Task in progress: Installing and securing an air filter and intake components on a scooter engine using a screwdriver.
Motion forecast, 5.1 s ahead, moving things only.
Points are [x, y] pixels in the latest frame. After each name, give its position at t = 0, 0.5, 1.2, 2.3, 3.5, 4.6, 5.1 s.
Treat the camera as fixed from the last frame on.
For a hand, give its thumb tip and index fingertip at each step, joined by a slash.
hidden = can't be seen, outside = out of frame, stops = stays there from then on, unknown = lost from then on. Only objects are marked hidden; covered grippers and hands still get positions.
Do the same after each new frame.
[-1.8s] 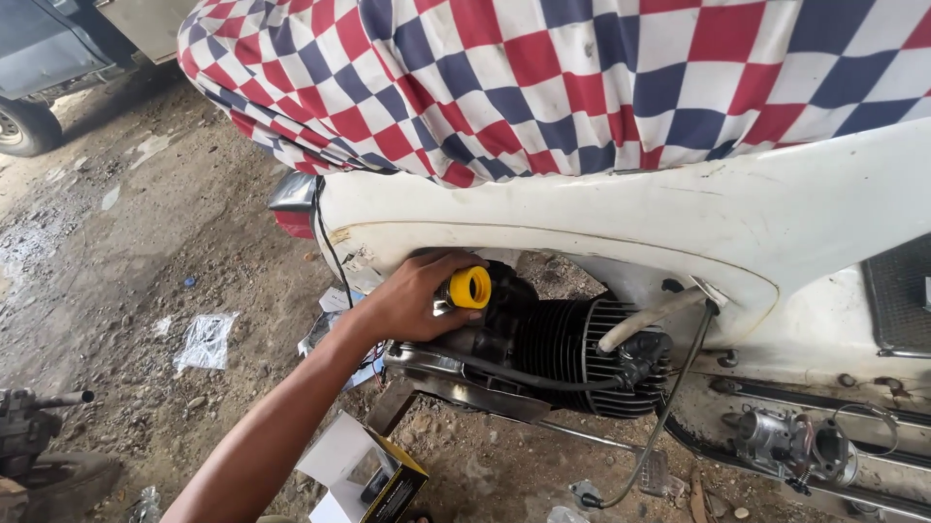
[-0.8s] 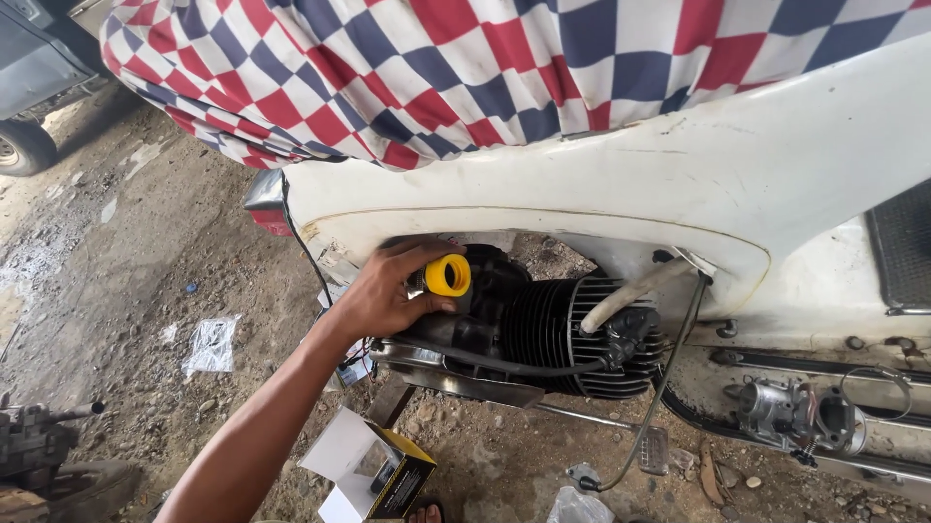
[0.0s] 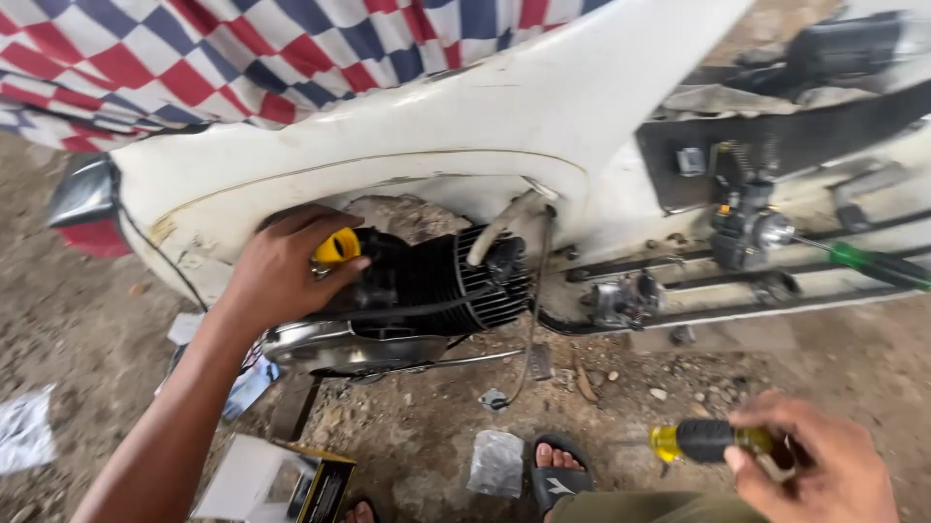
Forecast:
yellow and black screwdriver: [701, 440] [897, 354] [859, 308] stops
black carburetor: [745, 215] [745, 215] [745, 215] [745, 215] [585, 310] [414, 248] [427, 224]
left hand: [360, 263]/[355, 221] [531, 342]/[547, 319] [592, 374]/[611, 346] [763, 416]/[764, 368] [514, 336]/[492, 265] [300, 324]/[277, 297] [321, 276]/[316, 227]
right hand: [734, 464]/[734, 423] [898, 367]/outside [821, 316]/[826, 322] [767, 263]/[835, 226] [582, 373]/[602, 299] [400, 310]/[400, 230] [408, 270]/[401, 217]

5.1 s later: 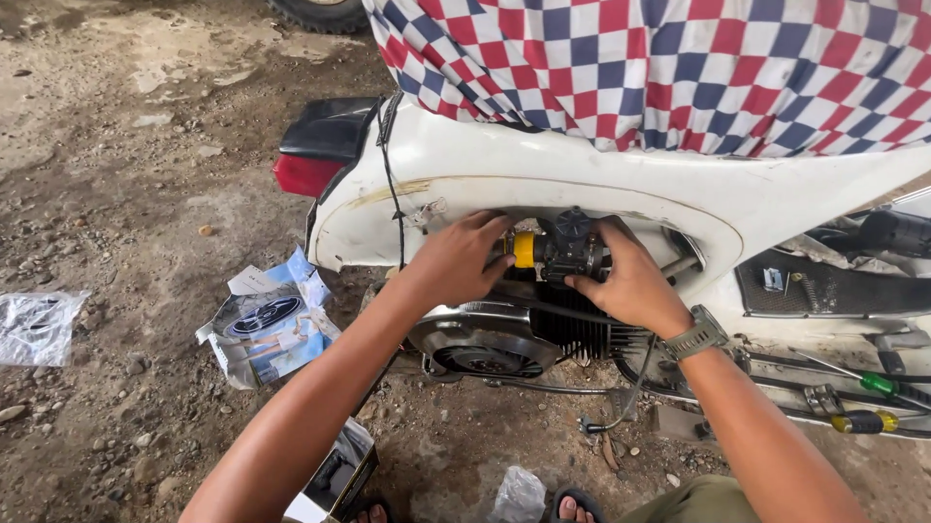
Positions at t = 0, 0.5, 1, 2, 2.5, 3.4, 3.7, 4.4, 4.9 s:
left hand: [510, 258]/[511, 219] [518, 265]/[525, 227] [522, 265]/[529, 228] [521, 269]/[522, 232] [522, 272]/[522, 234] [524, 274]/[521, 236] [526, 277]/[523, 238] [524, 274]/[523, 236] [517, 268]/[516, 226]
right hand: [573, 278]/[580, 235] [571, 278]/[579, 219] [567, 275]/[573, 235] [557, 277]/[552, 237] [560, 279]/[549, 244] [550, 280]/[548, 240] [551, 278]/[553, 243] [560, 280]/[555, 244] [569, 274]/[572, 222]

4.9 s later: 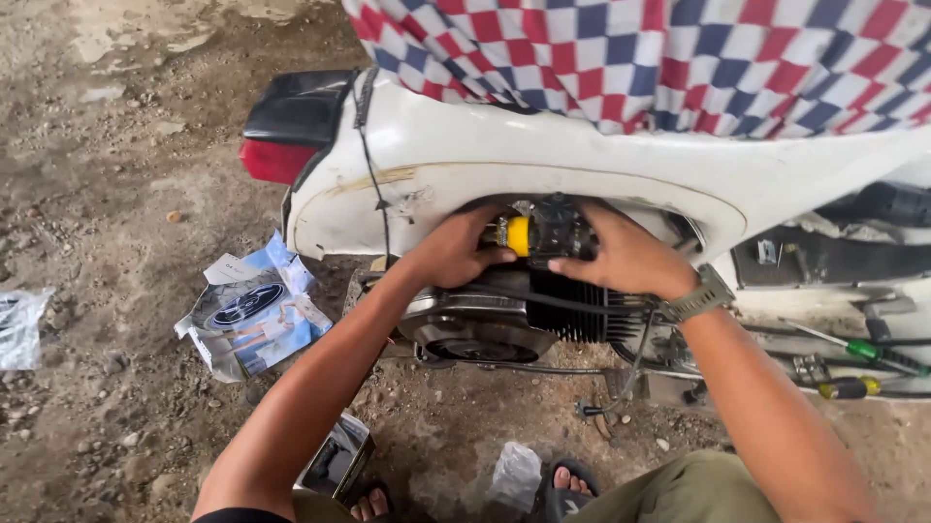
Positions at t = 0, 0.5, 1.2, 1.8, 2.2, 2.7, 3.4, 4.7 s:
left hand: [513, 258]/[509, 213] [510, 262]/[499, 219] [516, 263]/[509, 212] [521, 258]/[523, 214] [516, 252]/[510, 207] [519, 255]/[513, 208] [519, 256]/[527, 214] [492, 239]/[505, 216]
right hand: [567, 264]/[568, 207] [554, 266]/[560, 203] [603, 265]/[605, 202] [563, 265]/[568, 205] [560, 265]/[567, 207] [560, 266]/[566, 208] [555, 267]/[566, 204] [561, 265]/[566, 219]

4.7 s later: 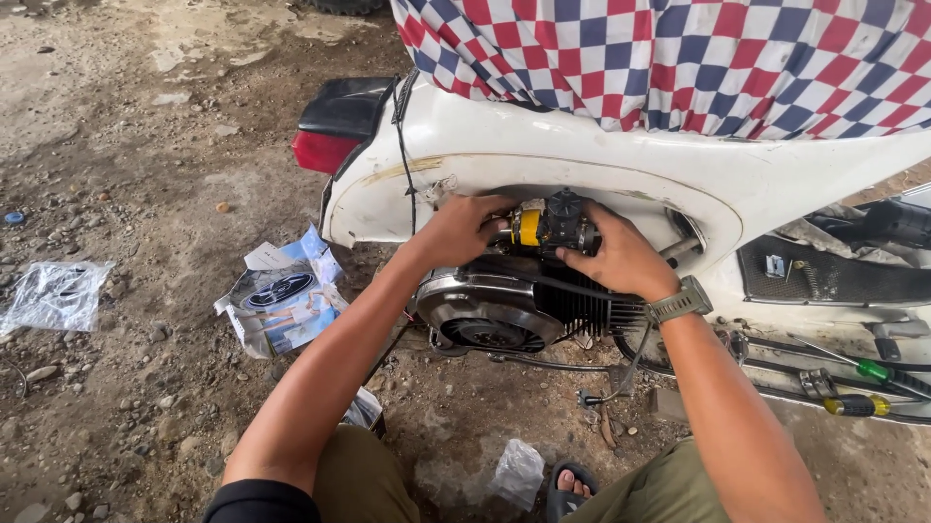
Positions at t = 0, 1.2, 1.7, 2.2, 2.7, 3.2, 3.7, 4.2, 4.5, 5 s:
left hand: [501, 225]/[515, 207] [523, 237]/[538, 195] [542, 230]/[544, 192] [553, 220]/[550, 190] [551, 226]/[551, 193] [514, 204]/[535, 193] [499, 227]/[509, 204] [512, 238]/[513, 203] stops
right hand: [564, 254]/[571, 214] [561, 219]/[564, 198] [569, 251]/[573, 206] [558, 262]/[566, 213] [559, 258]/[564, 213] [599, 255]/[603, 193] [611, 248]/[601, 190] [602, 247]/[593, 189] [614, 239]/[597, 192] [619, 238]/[598, 195]

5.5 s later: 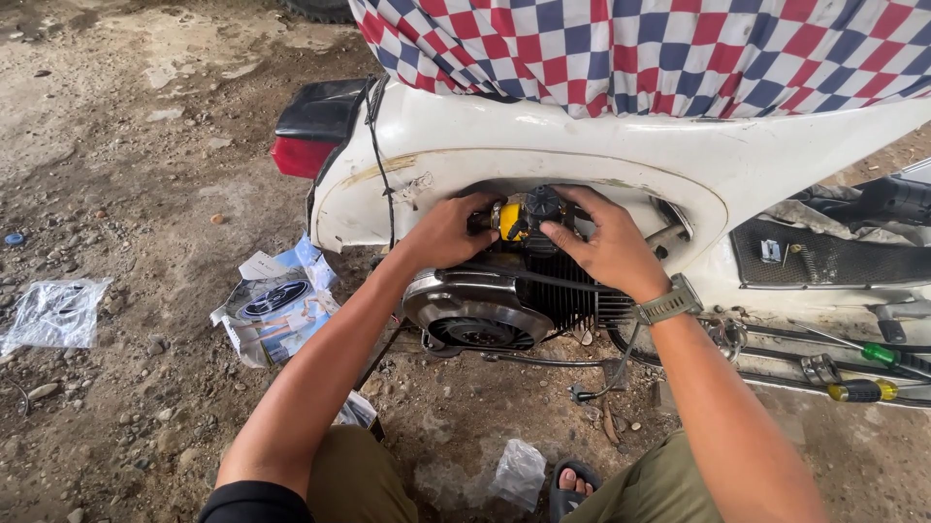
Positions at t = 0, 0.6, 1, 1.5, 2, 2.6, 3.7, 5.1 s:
throttle cable with metal cap: [579, 394] [579, 394] [583, 389] [598, 378] [607, 243] [536, 198] [581, 301] [607, 323]
left hand: [494, 236]/[495, 206] [513, 209]/[516, 191] [522, 204]/[529, 190] [522, 204]/[526, 187] [508, 177]/[526, 174] [525, 196]/[534, 167] [581, 317]/[595, 272] [613, 333]/[636, 291]
right hand: [548, 229]/[551, 190] [646, 228]/[623, 209] [645, 347]/[634, 343] [659, 317]/[638, 308] [667, 217]/[657, 207] [625, 197]/[624, 194] [639, 327]/[622, 304] [632, 324]/[617, 315]

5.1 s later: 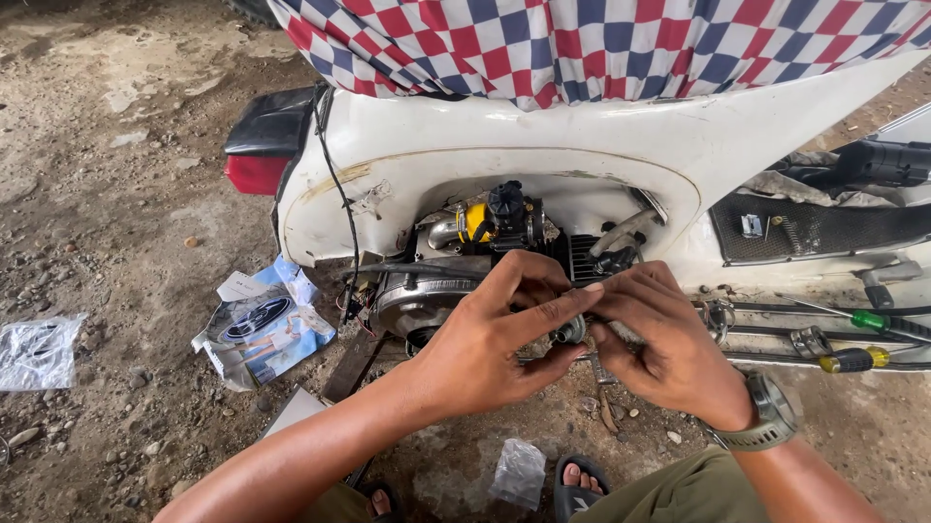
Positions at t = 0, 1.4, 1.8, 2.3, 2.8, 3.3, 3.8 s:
throttle cable with metal cap: [569, 330] [574, 348] [559, 363] [533, 361] stops
left hand: [576, 341]/[595, 295] [573, 361]/[590, 304] [558, 376]/[573, 319] [528, 380]/[544, 333] [506, 206]/[508, 177] [495, 190]/[495, 191] [476, 172]/[480, 165]
right hand: [599, 327]/[582, 318] [609, 350]/[568, 315] [582, 368]/[558, 349] [554, 377]/[546, 364] stops

